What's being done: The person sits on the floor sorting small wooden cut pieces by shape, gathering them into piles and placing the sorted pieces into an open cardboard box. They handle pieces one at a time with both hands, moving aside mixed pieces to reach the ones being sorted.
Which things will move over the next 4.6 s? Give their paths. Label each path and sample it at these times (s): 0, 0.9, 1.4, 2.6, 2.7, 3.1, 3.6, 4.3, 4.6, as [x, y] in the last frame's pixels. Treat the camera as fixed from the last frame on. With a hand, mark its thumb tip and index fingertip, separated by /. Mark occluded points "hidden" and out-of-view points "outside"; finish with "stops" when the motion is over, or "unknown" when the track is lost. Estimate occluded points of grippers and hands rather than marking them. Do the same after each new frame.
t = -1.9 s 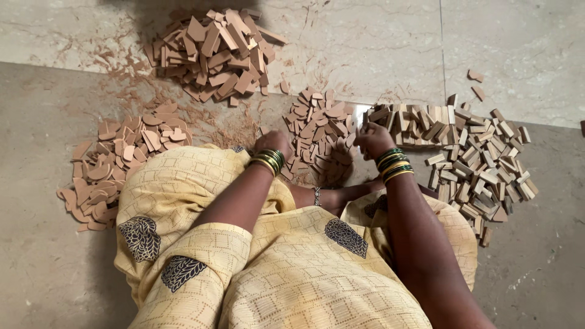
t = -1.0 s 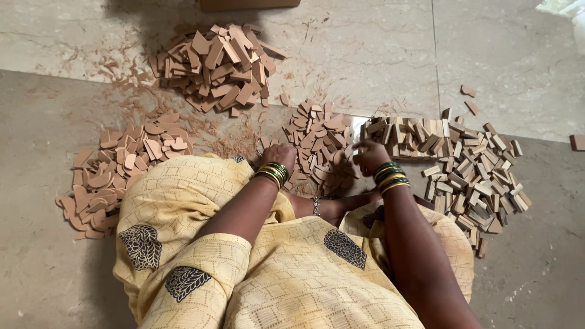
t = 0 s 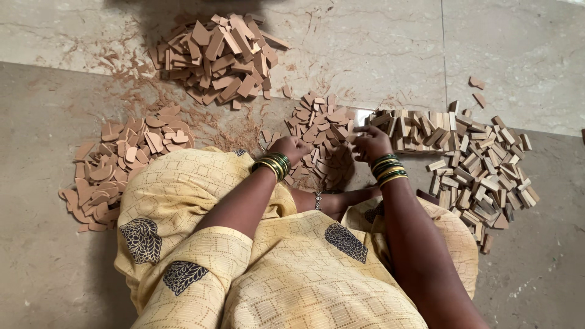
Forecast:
handful of curved flat wooden pieces: hidden [306, 150] [300, 136] hidden hidden hidden hidden hidden hidden
left hand: [310, 149]/[301, 152] [307, 125]/[319, 142] [272, 114]/[291, 112] [112, 168]/[68, 154] [108, 168]/[63, 156] [193, 166]/[196, 162] [307, 204]/[316, 204] [309, 209]/[320, 203] [308, 218]/[319, 208]
right hand: [352, 138]/[352, 133] [306, 157]/[312, 139] [354, 150]/[362, 127] [324, 198]/[321, 181] [336, 190]/[331, 168] [344, 107]/[322, 117] [306, 67]/[305, 66] [320, 113]/[322, 114] [344, 114]/[339, 112]

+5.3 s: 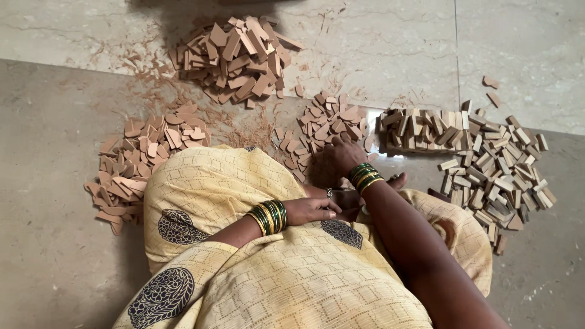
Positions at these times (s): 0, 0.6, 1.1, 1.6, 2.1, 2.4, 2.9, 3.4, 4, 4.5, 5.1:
left hand: [334, 215]/[338, 213] [275, 129]/[258, 132] [283, 127]/[273, 128] [286, 127]/[283, 127] [289, 125]/[287, 128] [288, 129]/[282, 135] [291, 128]/[289, 131] [294, 128]/[292, 132] [280, 124]/[278, 119] [268, 124]/[269, 119] [281, 118]/[279, 120]
right hand: [328, 159]/[327, 152] [318, 143]/[322, 141] [311, 143]/[320, 139] [307, 150]/[318, 141] [330, 127]/[326, 129] [310, 146]/[317, 143] [307, 150]/[309, 149] [318, 147]/[325, 149] [298, 138]/[309, 140] [300, 149]/[302, 150] [311, 132]/[314, 137]

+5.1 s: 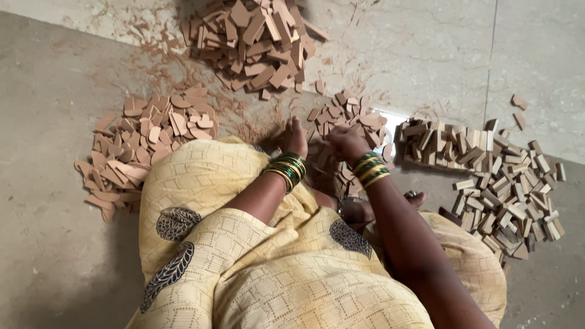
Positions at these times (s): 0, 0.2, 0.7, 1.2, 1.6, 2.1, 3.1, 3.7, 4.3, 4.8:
handful of small brown wooden pieces: hidden hidden hidden hidden hidden hidden hidden [348, 158] [334, 157] [321, 142]
left hand: [296, 112]/[292, 113] [303, 117]/[302, 124] [305, 117]/[303, 126] [305, 118]/[302, 127] [310, 121]/[306, 130] [309, 124]/[306, 131] [314, 112]/[320, 121] [342, 128]/[363, 150] [334, 134]/[350, 148] [316, 127]/[331, 132]
right hand: [326, 132]/[328, 137] [353, 125]/[350, 123] [322, 134]/[333, 135] [355, 116]/[354, 120] [357, 115]/[358, 113] [356, 114]/[355, 120] [345, 120]/[348, 121] [377, 150]/[370, 151] [380, 130]/[353, 132] [354, 136]/[345, 144]

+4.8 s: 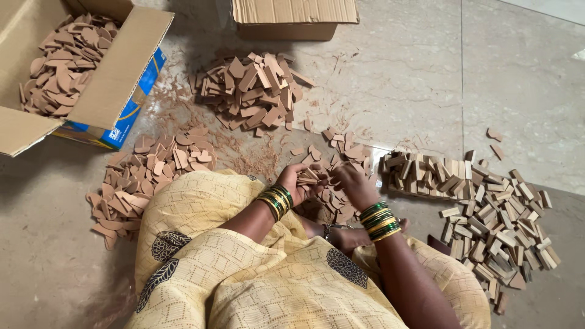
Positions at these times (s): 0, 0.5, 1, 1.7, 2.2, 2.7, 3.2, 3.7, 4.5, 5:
handful of small brown wooden pieces: [311, 176] [309, 167] [303, 187] hidden hidden hidden hidden hidden hidden hidden
left hand: [306, 163]/[319, 167] [297, 152]/[316, 156] [296, 174]/[307, 176] [324, 22]/[315, 56] [321, 260]/[324, 262] [324, 244]/[321, 260] [333, 229]/[335, 242] [307, 179]/[304, 169] [308, 169]/[306, 160] [315, 179]/[310, 167]
right hand: [339, 170]/[333, 177] [324, 186]/[332, 186] [321, 201]/[324, 195] [318, 199]/[318, 192] [379, 176]/[380, 177] [350, 185]/[351, 179] [341, 190]/[352, 180] [378, 175]/[378, 171] [345, 180]/[345, 168] [340, 183]/[338, 167]

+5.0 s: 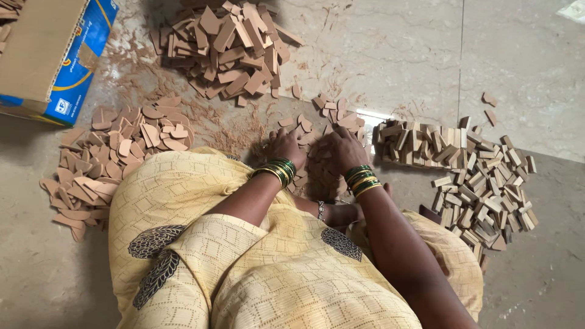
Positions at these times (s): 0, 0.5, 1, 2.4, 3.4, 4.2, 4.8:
left hand: [304, 150]/[298, 136] [301, 149]/[297, 139] [308, 131]/[311, 135] [311, 140]/[313, 145] [311, 141]/[313, 147] [311, 143]/[313, 151] [335, 151]/[334, 151]
right hand: [331, 152]/[329, 136] [332, 145]/[330, 139] [363, 124]/[360, 114] [317, 127]/[324, 121] [346, 178]/[339, 172] [331, 176]/[332, 169] [338, 155]/[343, 146]

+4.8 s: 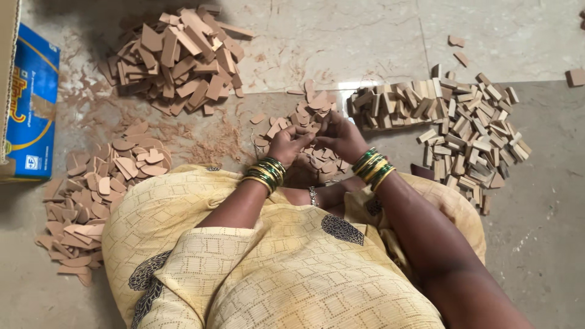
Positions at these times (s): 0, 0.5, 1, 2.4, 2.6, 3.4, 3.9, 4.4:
blue printed cardboard box of wooden pieces: [23, 96] [23, 96] [23, 96] [23, 96] [23, 96] [23, 96] outside outside
left hand: [313, 134]/[312, 133] [297, 124]/[300, 127] [287, 117]/[298, 126] [258, 106]/[266, 111] [256, 106]/[265, 111] [205, 59]/[214, 68] [44, 110]/outside [28, 122]/outside
right hand: [315, 137]/[318, 126] [324, 153]/[320, 147] [325, 143]/[327, 137] [310, 122]/[311, 123] outside [338, 180]/[338, 177] [325, 172]/[326, 164] [326, 177]/[329, 170]

